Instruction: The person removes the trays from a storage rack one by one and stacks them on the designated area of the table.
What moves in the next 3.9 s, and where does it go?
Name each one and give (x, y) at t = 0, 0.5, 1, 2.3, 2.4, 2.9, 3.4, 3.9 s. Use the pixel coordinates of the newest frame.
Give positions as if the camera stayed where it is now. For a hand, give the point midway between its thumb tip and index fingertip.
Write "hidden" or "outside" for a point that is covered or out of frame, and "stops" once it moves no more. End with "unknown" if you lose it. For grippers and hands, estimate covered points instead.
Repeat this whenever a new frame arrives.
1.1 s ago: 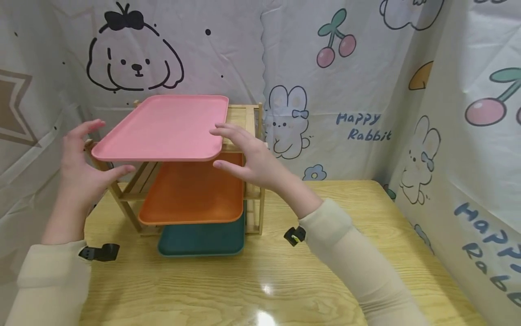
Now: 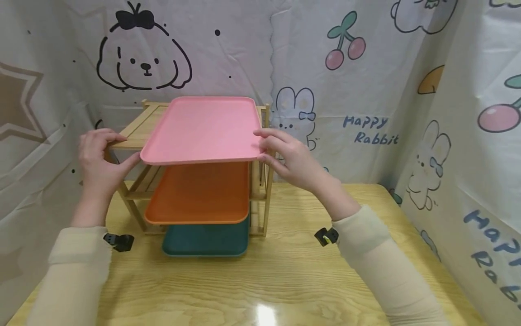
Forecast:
pink tray: (208, 128) (231, 132) (246, 132) (247, 130) (251, 132) (263, 131) (264, 132) (287, 136)
left hand: (138, 145) (140, 144) (160, 146) stops
right hand: (259, 156) (292, 155) (310, 147) (301, 146) (310, 145) (332, 142) (326, 149) (352, 147)

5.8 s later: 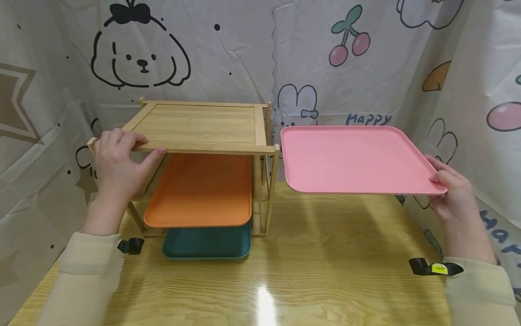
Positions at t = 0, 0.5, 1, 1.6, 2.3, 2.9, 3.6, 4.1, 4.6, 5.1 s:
pink tray: hidden (341, 184) (336, 198) (333, 203) (329, 209) stops

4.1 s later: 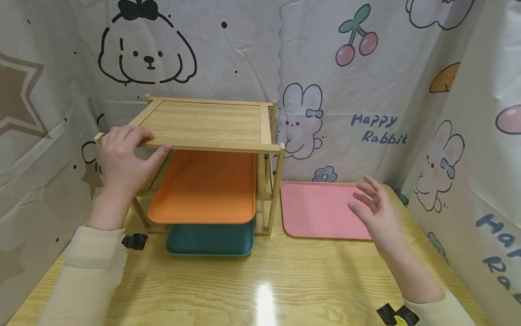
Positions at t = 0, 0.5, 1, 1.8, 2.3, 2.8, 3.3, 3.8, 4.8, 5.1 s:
orange tray: (207, 186) (207, 186) (207, 186) (208, 185) (208, 190) (212, 201) (222, 210) (222, 212) (228, 221) (233, 228)
right hand: (353, 188) (314, 197) (276, 204) (245, 198) (249, 204) (260, 214) (274, 219) (274, 225) (292, 223) (303, 218)

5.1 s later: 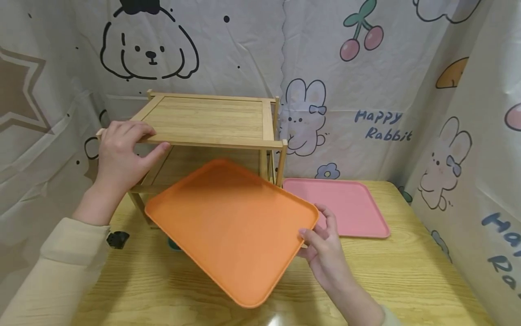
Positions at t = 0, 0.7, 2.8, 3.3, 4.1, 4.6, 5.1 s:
orange tray: (234, 225) (270, 241) hidden (345, 216) (344, 208) (341, 206) (333, 205)
right hand: (305, 216) (334, 197) unknown

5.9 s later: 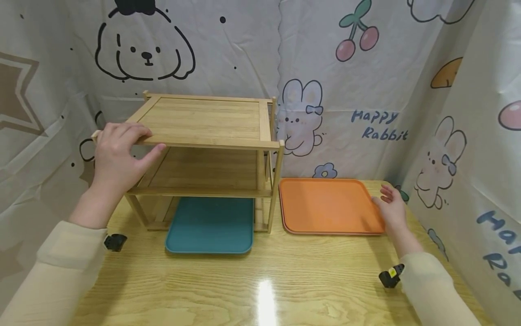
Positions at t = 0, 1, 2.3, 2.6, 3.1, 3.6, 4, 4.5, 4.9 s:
teal tray: (212, 224) (212, 224) (212, 224) (212, 224) (212, 224) (214, 230) (217, 239) (226, 247) (225, 247)
right hand: (375, 189) (339, 191) (257, 232) (249, 230) (249, 231) (251, 239) (260, 246) (274, 251) (273, 255)

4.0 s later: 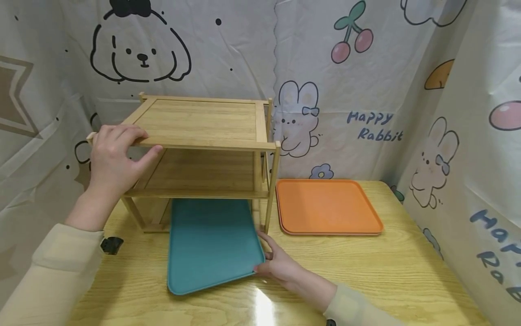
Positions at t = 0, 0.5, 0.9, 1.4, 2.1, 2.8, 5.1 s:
teal tray: (214, 241) (223, 248) (222, 249) (226, 252) (236, 263) (268, 271) hidden
right hand: (257, 247) (271, 252) (270, 256) (277, 253) (300, 243) (322, 226) unknown

